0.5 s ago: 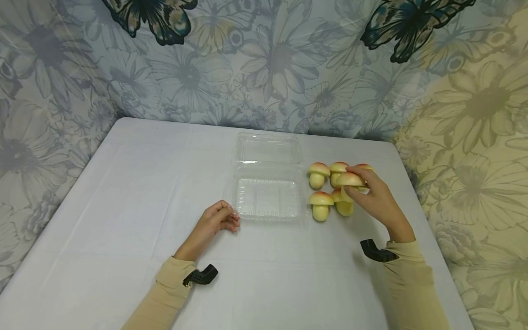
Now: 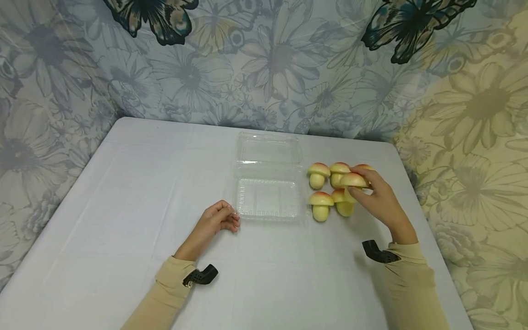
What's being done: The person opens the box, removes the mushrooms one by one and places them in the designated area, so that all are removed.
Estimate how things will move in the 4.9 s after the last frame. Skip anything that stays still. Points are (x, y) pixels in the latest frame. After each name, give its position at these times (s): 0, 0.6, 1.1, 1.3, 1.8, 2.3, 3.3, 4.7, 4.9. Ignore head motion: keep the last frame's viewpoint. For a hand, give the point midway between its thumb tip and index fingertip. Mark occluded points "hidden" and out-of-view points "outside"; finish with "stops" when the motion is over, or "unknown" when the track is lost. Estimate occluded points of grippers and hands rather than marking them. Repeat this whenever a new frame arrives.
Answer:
yellow toy mushroom with reddish cap: (352, 187) (359, 187) (361, 188) (363, 190) (367, 191) (369, 193) (370, 196) stops
right hand: (357, 178) (364, 178) (367, 179) (369, 180) (372, 183) (376, 184) (375, 188) (373, 192) (373, 192)

